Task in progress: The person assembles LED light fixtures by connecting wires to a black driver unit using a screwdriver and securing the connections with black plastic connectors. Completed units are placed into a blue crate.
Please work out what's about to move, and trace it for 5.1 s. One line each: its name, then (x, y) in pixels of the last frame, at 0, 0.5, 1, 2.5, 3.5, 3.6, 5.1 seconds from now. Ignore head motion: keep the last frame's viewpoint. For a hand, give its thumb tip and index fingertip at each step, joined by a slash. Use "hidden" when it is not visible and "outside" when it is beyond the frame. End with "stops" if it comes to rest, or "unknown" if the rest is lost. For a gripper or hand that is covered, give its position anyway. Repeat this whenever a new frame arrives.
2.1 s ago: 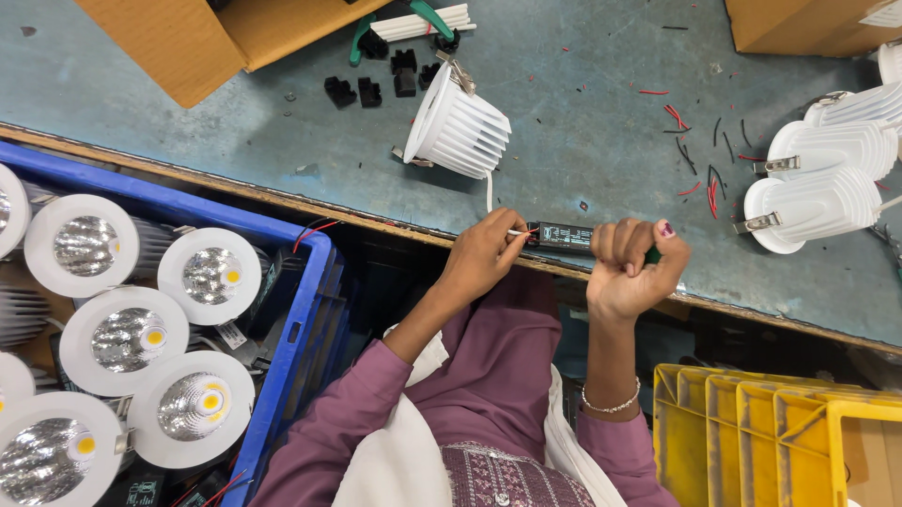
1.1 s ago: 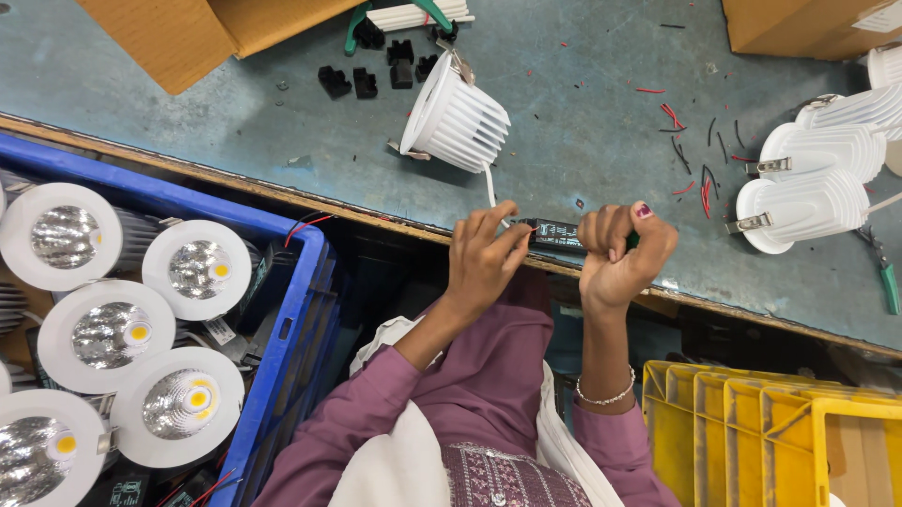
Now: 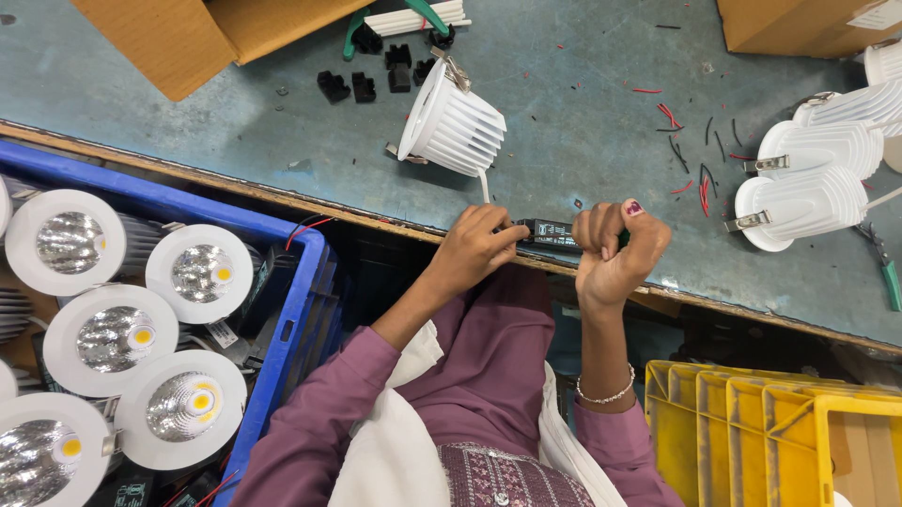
green-handled screwdriver: (623, 238) (621, 240) (626, 240) (627, 208) stops
black plastic connector cap: (333, 86) (333, 86) (333, 86) (333, 86) (500, 189) (519, 208) (517, 235)
left hand: (513, 248)/(523, 233) (514, 244)/(522, 234) (516, 239)/(517, 232) (514, 238)/(516, 226) (484, 187)/(490, 177) (519, 207)/(524, 200) (503, 239)/(502, 230)
right hand: (635, 208)/(617, 254) (633, 210)/(617, 255) (637, 212)/(619, 255) (610, 186)/(604, 196) (533, 239)/(541, 201) (528, 237)/(533, 199) (528, 248)/(523, 221)

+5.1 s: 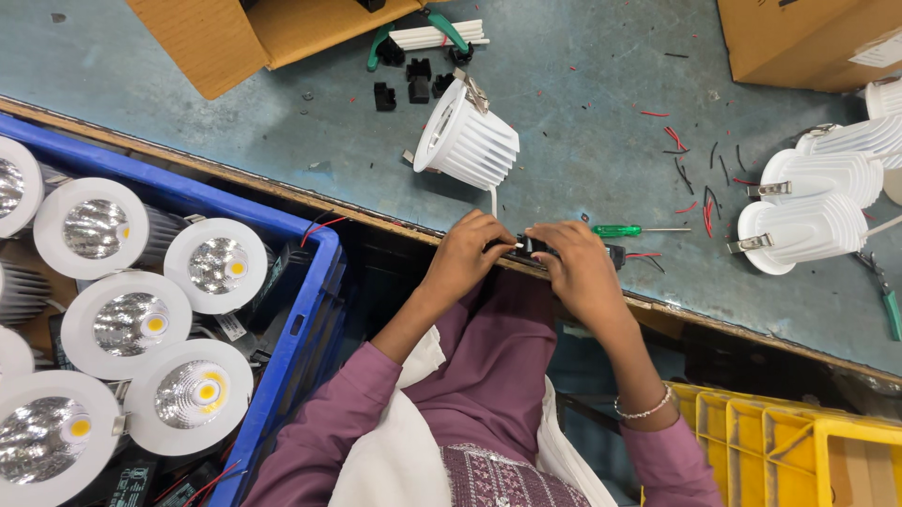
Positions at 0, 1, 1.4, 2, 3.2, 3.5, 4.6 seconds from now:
white finned LED downlight: (467, 138) (467, 138) (467, 138) (467, 138) (467, 138) (469, 136) (539, 95)
black LED driver unit: (572, 252) (573, 254) (574, 240) (561, 235) (571, 246) (569, 247) (621, 218)
black plastic connector cap: (524, 245) (527, 247) (529, 230) (521, 224) (530, 236) (529, 239) (588, 200)
left hand: (510, 249)/(510, 240) (514, 250)/(509, 240) (544, 248)/(533, 228) (526, 240)/(518, 224) (523, 242)/(519, 208) (439, 149)/(405, 105) (523, 57)/(540, 39)
right hand: (534, 259)/(531, 232) (529, 261)/(531, 236) (537, 259)/(544, 228) (533, 248)/(555, 219) (533, 256)/(558, 226) (536, 258)/(562, 228) (589, 229)/(621, 190)

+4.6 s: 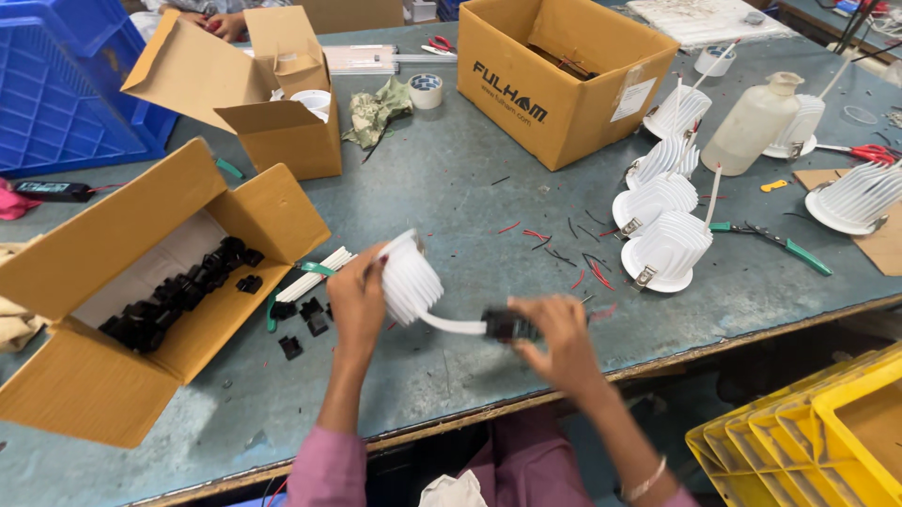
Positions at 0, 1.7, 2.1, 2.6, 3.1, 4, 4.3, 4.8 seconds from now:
white finned LED downlight: (404, 279) (427, 196) stops
black LED driver unit: (528, 324) (528, 224) stops
black plastic connector cap: (496, 324) (500, 232) stops
white finned LED downlight: (665, 252) (665, 322) (454, 362) (365, 364) (356, 362) (349, 367) stops
left hand: (381, 259)/(385, 242) outside (447, 416)/(391, 320) (356, 377)/(299, 324) (330, 359)/(311, 330) (464, 374)/(461, 360) (461, 371)/(457, 363) (451, 373)/(446, 368)
right hand: (514, 345)/(514, 303) (707, 348)/(712, 306) (498, 376)/(481, 350) (477, 377)/(468, 363) (475, 388)/(471, 376) (473, 366)/(472, 361) (473, 362)/(472, 360) (468, 361)/(463, 357)

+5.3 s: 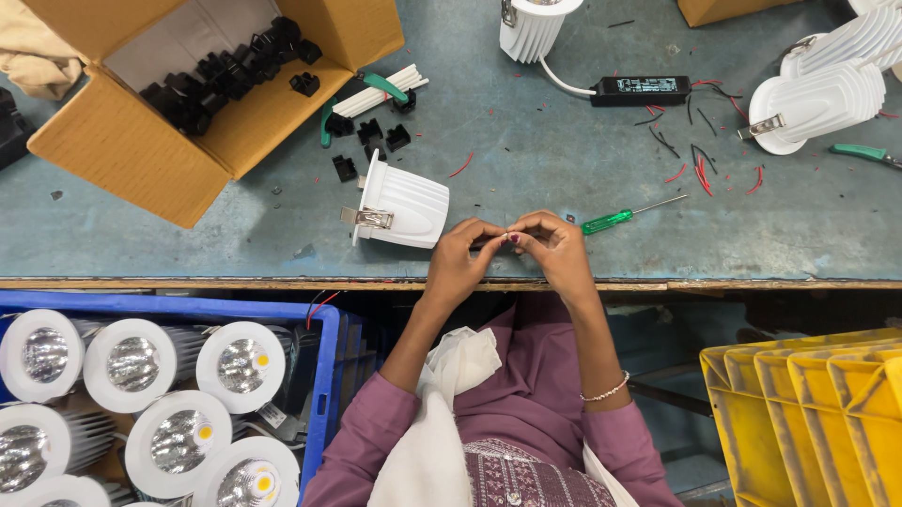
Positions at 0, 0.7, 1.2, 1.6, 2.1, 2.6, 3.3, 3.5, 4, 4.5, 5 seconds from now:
left hand: (502, 241)/(500, 232) (494, 238)/(490, 236) (494, 230)/(492, 233) (487, 226)/(486, 227) (491, 229)/(491, 231) (492, 232)/(494, 232) (495, 234)/(496, 236) (496, 236)/(496, 237) (495, 239)/(495, 240) (498, 248)/(495, 252) (477, 254)/(479, 256)
right hand: (514, 236)/(513, 230) (512, 230)/(509, 229) (510, 231)/(506, 229) (512, 247)/(509, 253) (507, 240)/(512, 231) (523, 234)/(529, 229) (514, 242)/(517, 234) (514, 242)/(516, 241) (542, 243)/(545, 249) (520, 252)/(512, 236) (499, 250)/(497, 258)

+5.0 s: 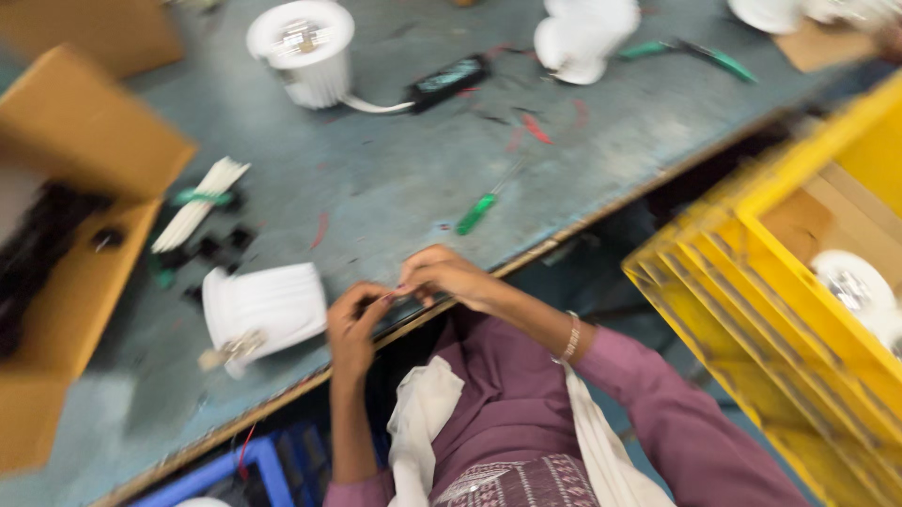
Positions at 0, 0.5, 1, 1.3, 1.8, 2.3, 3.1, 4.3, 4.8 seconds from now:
left hand: (386, 299)/(390, 299) (376, 301)/(379, 302) (372, 300)/(374, 301) (372, 302)/(375, 302) (380, 299)/(381, 300) (388, 273)/(389, 271) (362, 280)/(363, 276) (376, 296)/(371, 295) (368, 295)/(367, 295)
right hand: (404, 284)/(406, 292) (401, 296)/(394, 282) (392, 300)/(388, 287) (397, 297)/(394, 293) (400, 289)/(400, 291) (447, 247)/(443, 250) (425, 256)/(425, 254) (381, 283)/(382, 277) (397, 296)/(385, 283)

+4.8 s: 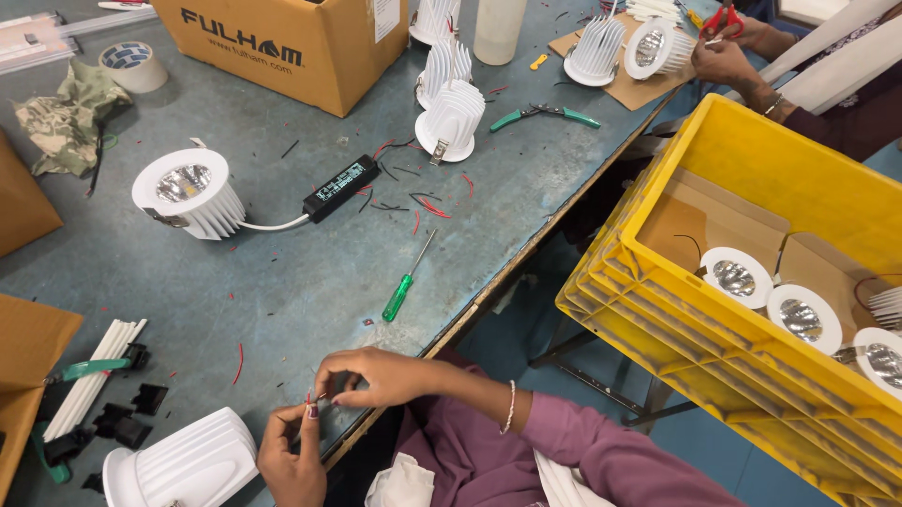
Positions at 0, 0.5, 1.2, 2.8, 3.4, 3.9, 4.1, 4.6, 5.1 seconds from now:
right hand: (338, 404)/(323, 394) (326, 402)/(319, 397) (328, 405)/(328, 407) (335, 422)/(325, 412) (328, 425)/(327, 423) (491, 412)/(487, 395) (519, 417)/(514, 396) (314, 422)/(304, 412) (409, 369)/(405, 364)

